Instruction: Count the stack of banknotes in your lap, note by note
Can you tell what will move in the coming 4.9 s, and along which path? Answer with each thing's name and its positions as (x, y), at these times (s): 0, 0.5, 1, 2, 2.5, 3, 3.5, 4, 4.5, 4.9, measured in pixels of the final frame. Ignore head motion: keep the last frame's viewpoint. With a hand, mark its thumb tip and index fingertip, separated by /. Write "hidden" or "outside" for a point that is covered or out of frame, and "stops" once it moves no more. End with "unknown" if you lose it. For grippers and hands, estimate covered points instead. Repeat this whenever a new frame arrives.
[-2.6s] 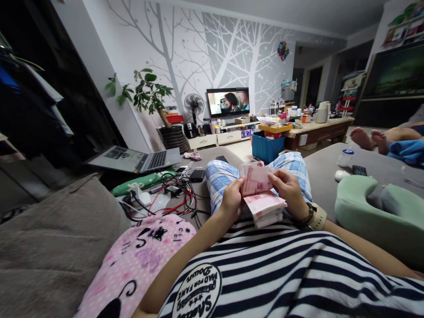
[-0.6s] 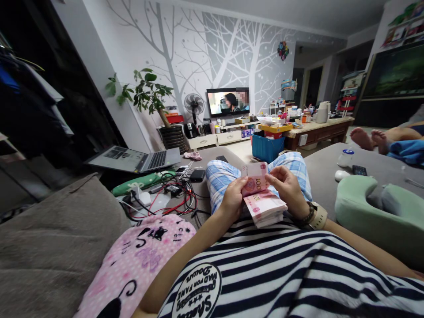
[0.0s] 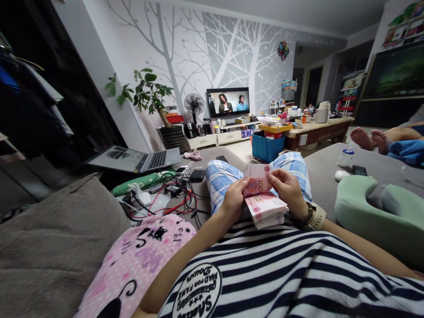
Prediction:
stack of banknotes: (262, 195) (262, 197) (257, 202) (257, 177) (250, 184) (248, 188) (240, 186) (241, 189) stops
left hand: (252, 178)/(255, 179) (247, 173)/(254, 172) (237, 173)/(251, 176) (253, 178)/(257, 171) (249, 179)/(250, 175) (246, 179)/(255, 171) (242, 184)/(252, 169) (242, 185)/(254, 173) stops
right hand: (267, 174)/(269, 181) (265, 176)/(271, 184) (269, 184)/(262, 188) (262, 168)/(256, 164) (248, 176)/(245, 163) (247, 189)/(253, 157) (250, 213)/(241, 199) (251, 213)/(244, 205) (250, 212)/(244, 201) (251, 216)/(245, 199)

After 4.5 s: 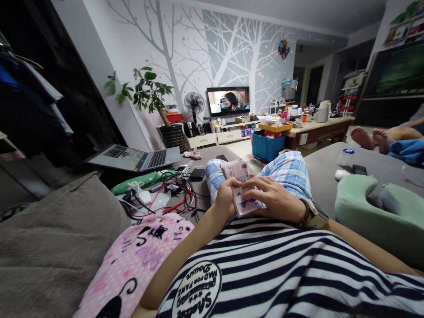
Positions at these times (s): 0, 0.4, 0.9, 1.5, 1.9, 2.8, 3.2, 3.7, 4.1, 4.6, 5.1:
stack of banknotes: (240, 187) (242, 188) (241, 188) (242, 188) (241, 188) (246, 187) (253, 191) (263, 183) (265, 180) (265, 178) (267, 182)
left hand: (240, 185)/(253, 172) (242, 185)/(252, 174) (242, 184)/(249, 173) (243, 184)/(248, 178) (243, 184)/(252, 173) (249, 191)/(250, 180) (259, 201)/(257, 169) (262, 211)/(265, 201) (267, 204)/(268, 198) (265, 198)/(266, 193) (260, 197)/(255, 182)
right hand: (249, 211)/(242, 200) (249, 215)/(243, 198) (247, 214)/(243, 197) (247, 212)/(243, 196) (247, 211)/(243, 196) (256, 180)/(253, 168) (257, 188)/(251, 186) (265, 178)/(262, 176) (267, 177)/(265, 174) (268, 176)/(266, 172) (265, 181)/(259, 175)

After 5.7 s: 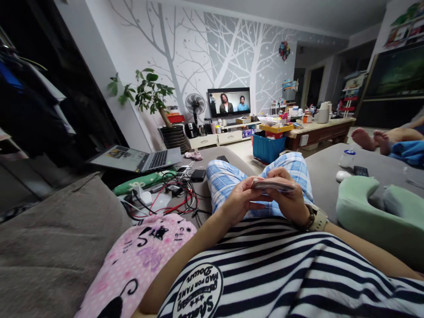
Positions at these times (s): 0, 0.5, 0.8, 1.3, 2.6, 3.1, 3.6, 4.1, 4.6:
stack of banknotes: (272, 185) (271, 183) (270, 184) (272, 185) (247, 177) (251, 177) stops
left hand: (264, 189)/(265, 184) (266, 191)/(271, 195) (267, 195)/(271, 195) (264, 190)/(271, 192) unknown
right hand: (267, 189)/(258, 184) (270, 184)/(262, 184) (271, 182)/(265, 185) (272, 183)/(265, 185) (245, 196)/(252, 166) (262, 175)/(266, 176) (262, 174)/(270, 182) (262, 184)/(260, 186) (267, 182)/(265, 196)

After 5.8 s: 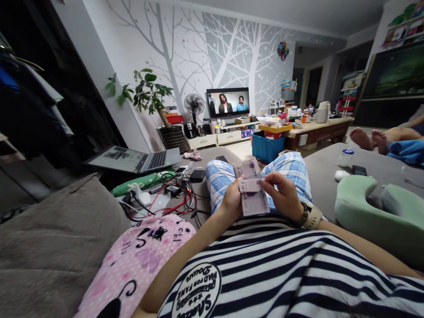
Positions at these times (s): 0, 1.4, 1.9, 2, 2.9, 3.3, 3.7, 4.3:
right hand: (261, 183)/(262, 187) (265, 179)/(267, 189) (265, 175)/(269, 184) (264, 176)/(268, 184) (263, 182)/(262, 187) (262, 183)/(264, 189) (263, 182)/(263, 189) (264, 175)/(268, 180)

